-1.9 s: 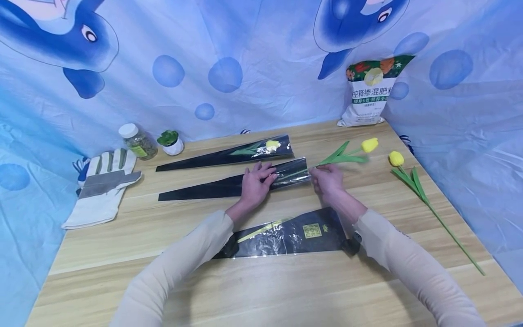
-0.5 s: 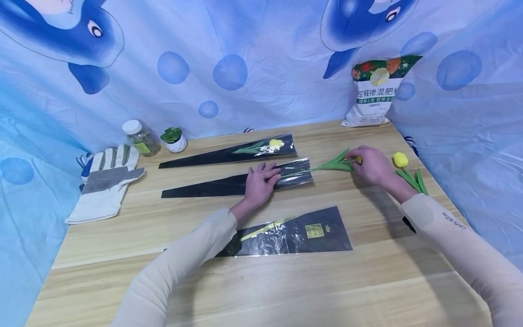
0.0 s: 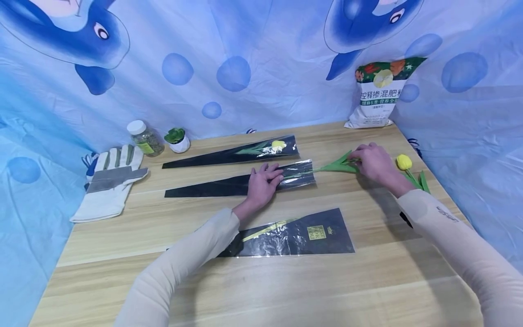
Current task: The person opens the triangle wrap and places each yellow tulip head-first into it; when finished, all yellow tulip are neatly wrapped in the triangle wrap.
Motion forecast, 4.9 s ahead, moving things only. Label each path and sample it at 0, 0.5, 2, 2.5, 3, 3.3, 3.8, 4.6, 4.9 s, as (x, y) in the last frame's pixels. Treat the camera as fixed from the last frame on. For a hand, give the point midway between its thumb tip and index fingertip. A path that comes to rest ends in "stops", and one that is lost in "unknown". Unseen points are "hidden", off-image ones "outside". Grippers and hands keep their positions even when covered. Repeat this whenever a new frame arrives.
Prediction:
yellow tulip with green stem: (315, 170) (313, 171) (299, 175) (287, 178) (281, 179) (280, 180) (278, 180) (275, 180) (269, 180)
right hand: (351, 161) (351, 160) (330, 167) (320, 171) (315, 172) (314, 173) (323, 167) (327, 170) (319, 171)

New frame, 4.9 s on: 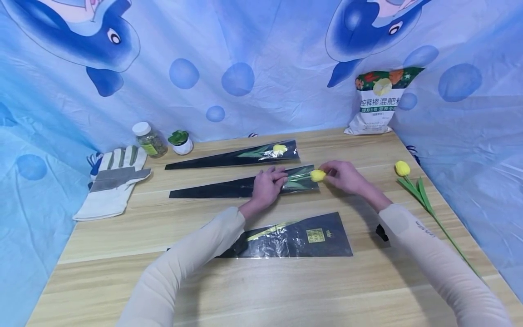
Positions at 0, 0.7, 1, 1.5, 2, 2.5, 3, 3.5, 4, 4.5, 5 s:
yellow tulip with green stem: (270, 183) (256, 185) (253, 184) (249, 184) stops
black triangular flower wrap with gold print: (271, 242) (271, 242) (271, 242) (271, 242) (271, 242) (267, 237) (266, 237) (266, 224) (263, 219) stops
left hand: (284, 177) (284, 176) (285, 174) (283, 174) (279, 174) (294, 226) (304, 229) (303, 218) (301, 213) (299, 211) (298, 209)
right hand: (319, 175) (312, 175) (310, 174) (304, 176) (321, 176) (342, 199) (348, 215) (346, 216) (343, 215) (345, 211) (343, 206)

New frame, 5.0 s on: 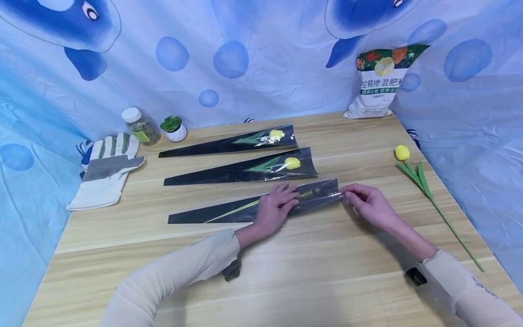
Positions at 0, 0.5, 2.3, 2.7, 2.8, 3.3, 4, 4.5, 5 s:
yellow tulip with green stem: (431, 199) (431, 199) hidden (415, 192) (412, 189) (404, 176) (398, 175) (401, 156) (395, 154)
right hand: (341, 195) (355, 192) unknown

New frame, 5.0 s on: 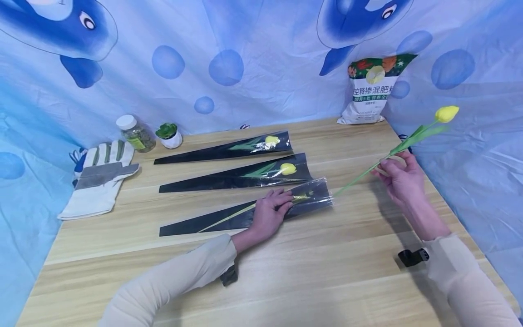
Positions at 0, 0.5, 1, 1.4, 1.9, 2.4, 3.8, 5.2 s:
yellow tulip with green stem: (387, 157) (376, 169) (359, 178) (347, 184) (336, 190) (324, 192) (324, 192) (316, 200)
right hand: (387, 157) (371, 171) (358, 178) (348, 184) (335, 190) (334, 193) (360, 169) (355, 186)

